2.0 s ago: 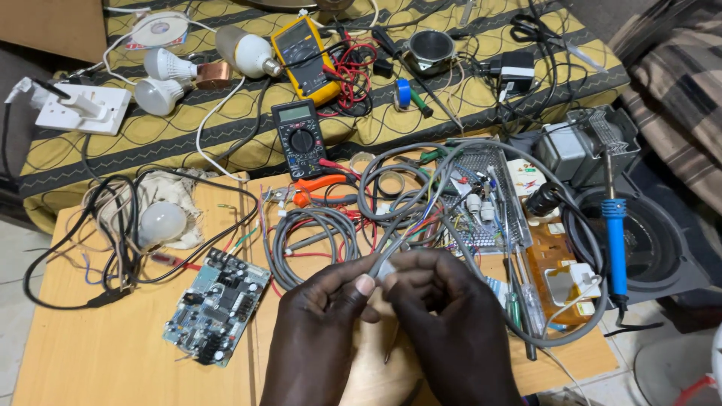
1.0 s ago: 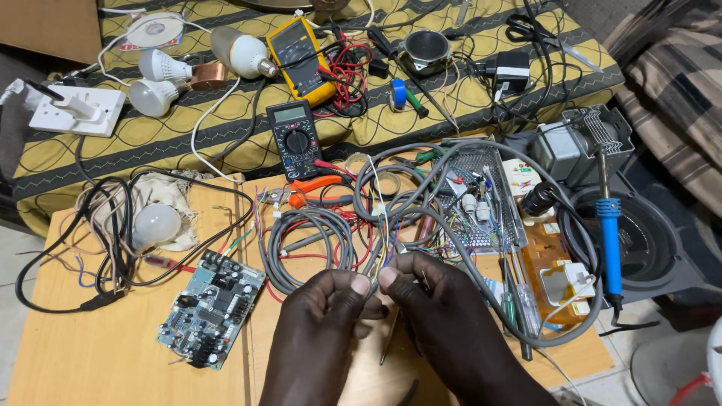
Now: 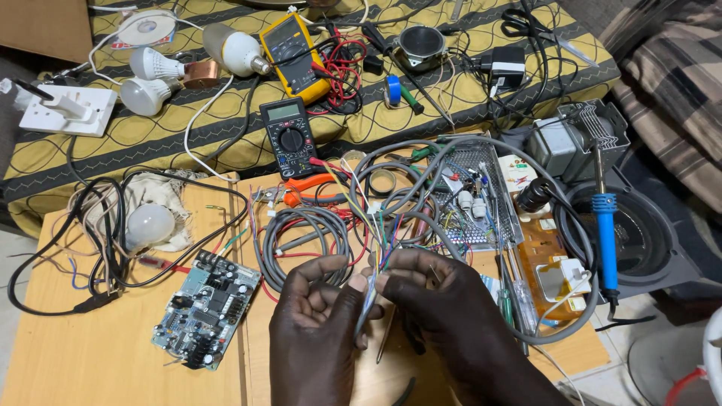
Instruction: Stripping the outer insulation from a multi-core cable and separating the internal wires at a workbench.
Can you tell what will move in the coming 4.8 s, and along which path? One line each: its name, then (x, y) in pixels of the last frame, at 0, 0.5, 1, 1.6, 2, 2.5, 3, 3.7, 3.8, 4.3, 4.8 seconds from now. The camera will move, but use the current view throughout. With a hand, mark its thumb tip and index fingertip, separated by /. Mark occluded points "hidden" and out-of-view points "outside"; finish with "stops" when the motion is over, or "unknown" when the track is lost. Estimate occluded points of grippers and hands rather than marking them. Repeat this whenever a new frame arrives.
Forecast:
grey multi-core cable: (369, 297) (356, 297) (337, 302) (349, 285) (344, 286) (361, 276) (366, 275) (338, 299) (334, 300) (327, 289) (376, 273)
left hand: (360, 274)/(344, 263) (348, 278)/(342, 253) (330, 281)/(321, 262) (342, 287)/(358, 265) (337, 290)/(351, 266) (359, 284)/(354, 267) (358, 271)/(339, 271) (327, 267)/(330, 288) (322, 266)/(327, 286) (310, 267)/(306, 260) (345, 283)/(346, 308)
right hand: (379, 281)/(383, 267) (374, 283)/(370, 275) (356, 297)/(349, 286) (371, 273)/(380, 275) (362, 280)/(367, 289) (381, 273)/(379, 262) (371, 272)/(393, 311) (356, 298)/(344, 294) (346, 311)/(339, 309) (334, 326)/(346, 317) (415, 264)/(394, 275)

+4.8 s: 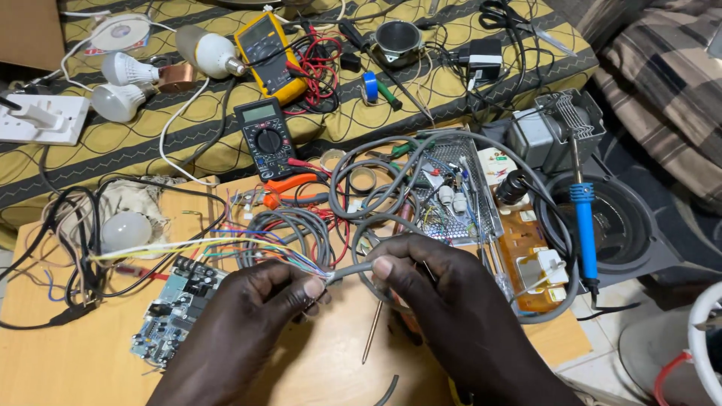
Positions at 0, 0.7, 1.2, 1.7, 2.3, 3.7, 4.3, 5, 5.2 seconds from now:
grey multi-core cable: (347, 271) (358, 263) (337, 271) (319, 277) (348, 261) (345, 269) (328, 282) (338, 281) (331, 283)
left hand: (319, 281)/(322, 307) (346, 287)/(372, 283) (250, 252)/(287, 248) (312, 265)/(324, 260) (340, 271)/(345, 282) (339, 273)/(342, 281) (312, 254)/(329, 300) (326, 259)/(344, 296) (319, 262)/(342, 286)
right hand: (382, 260)/(365, 271) (383, 251)/(369, 254) (331, 295)/(342, 280) (332, 277)/(345, 300) (360, 247)/(368, 263) (357, 274)/(351, 267) (350, 283)/(363, 276) (352, 254)/(373, 275) (343, 267)/(336, 271)

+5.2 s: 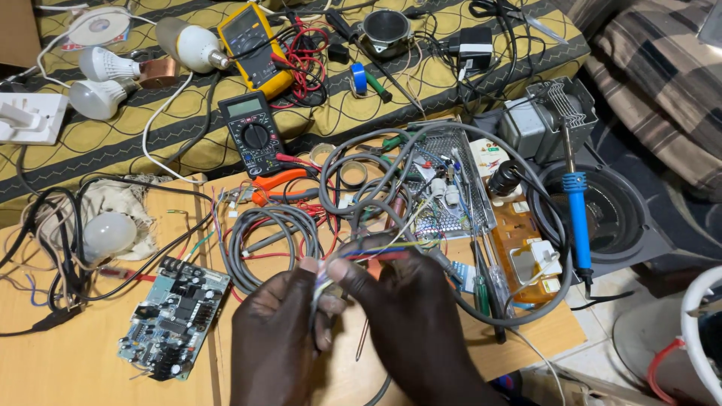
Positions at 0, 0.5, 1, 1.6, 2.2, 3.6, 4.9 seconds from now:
grey multi-core cable: (322, 282) (298, 288) (343, 280) (338, 271) (305, 259) (335, 266) (358, 259)
left hand: (309, 260)/(333, 284) (304, 269)/(304, 254) (328, 267)/(316, 266) (328, 272)/(316, 254) (280, 248)/(305, 292) (321, 272)/(334, 282) (353, 276)/(375, 271)
right hand: (332, 265)/(326, 269) (308, 336)/(291, 319) (365, 245)/(351, 265) (340, 273)/(337, 253) (396, 225)/(363, 236) (358, 237)/(340, 241) (370, 226)/(376, 235)

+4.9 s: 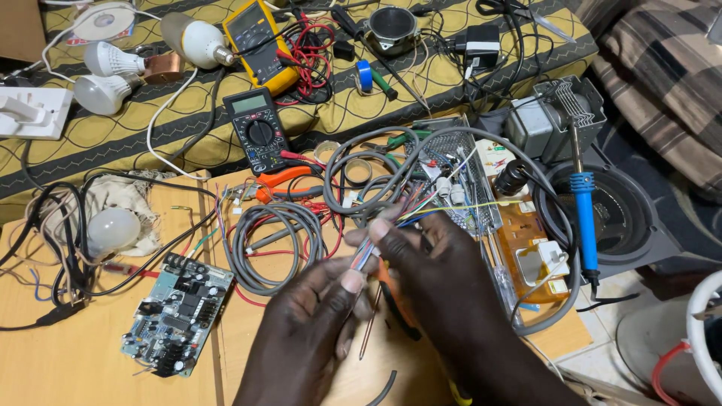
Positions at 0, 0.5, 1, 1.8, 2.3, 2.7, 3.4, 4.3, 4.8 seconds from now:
grey multi-core cable: (362, 258) (362, 258) (326, 252) (339, 257) stops
small silver cutter blade: hidden hidden hidden (361, 274) (361, 274) (359, 279) (355, 285) (350, 286) (372, 261)
left hand: (357, 276)/(379, 270) (357, 279)/(368, 302) (315, 264)/(335, 260) (336, 275)/(344, 271) (330, 270)/(345, 257) (330, 273)/(341, 260) (329, 277)/(340, 266) (327, 270)/(342, 258) (332, 269)/(345, 260)
right hand: (375, 225)/(381, 234) (379, 218)/(362, 231) (361, 262)/(357, 246) (357, 253)/(364, 247) (352, 256)/(360, 251) (350, 260)/(361, 259) (347, 270)/(355, 267) (344, 271)/(353, 269) (369, 244)/(373, 237)

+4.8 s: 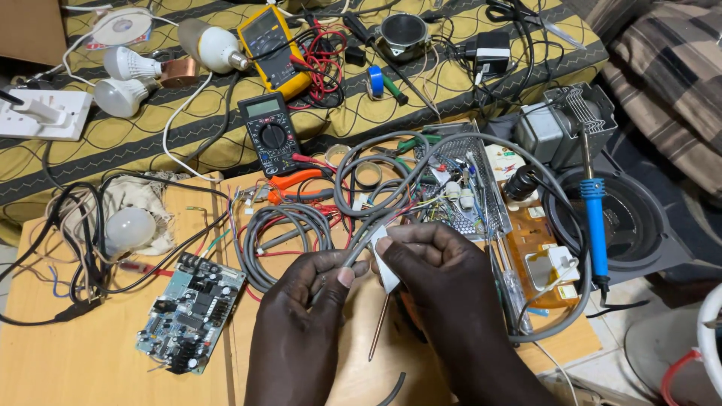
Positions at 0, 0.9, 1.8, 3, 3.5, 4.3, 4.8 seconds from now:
small silver cutter blade: (385, 262) (374, 278) (367, 286) hidden hidden hidden hidden
left hand: (346, 269)/(358, 261) (347, 275)/(364, 259) (350, 275)/(365, 262) (338, 275)/(346, 264) (346, 274)/(353, 283) (357, 270)/(359, 292) (334, 258)/(343, 291)
right hand: (382, 245)/(385, 238) (368, 261)/(373, 260) (362, 270)/(370, 265) (390, 258)/(381, 253) (361, 255)/(365, 277) (368, 242)/(355, 260) (367, 264)/(357, 262)

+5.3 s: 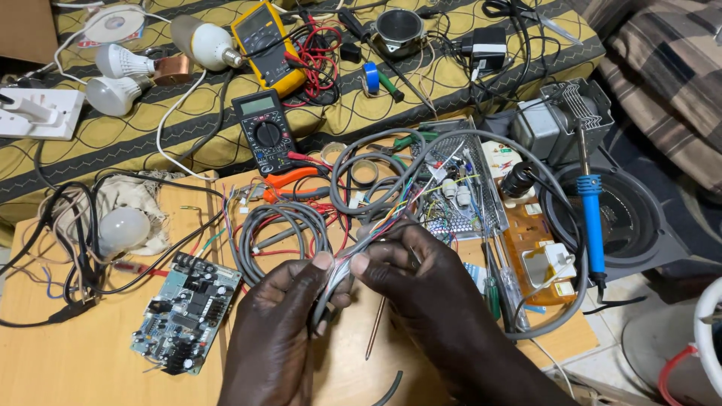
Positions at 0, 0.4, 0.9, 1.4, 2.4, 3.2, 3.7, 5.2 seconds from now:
grey multi-core cable: (336, 276) (344, 276) (350, 275) (340, 265) (325, 287) (333, 283) (345, 272) (333, 263)
left hand: (325, 262)/(333, 275) (333, 271)/(351, 273) (345, 272)/(347, 277) (340, 256)/(326, 284) (322, 267)/(320, 233) (320, 265)/(312, 269) (329, 265)/(322, 275) (314, 253)/(299, 247)
right hand: (355, 265)/(358, 239) (362, 266)/(369, 248) (357, 260)/(356, 245) (346, 254)/(341, 258) (332, 285)/(354, 287) (375, 221)/(374, 271) (372, 235)/(366, 263) (338, 274)/(339, 281)

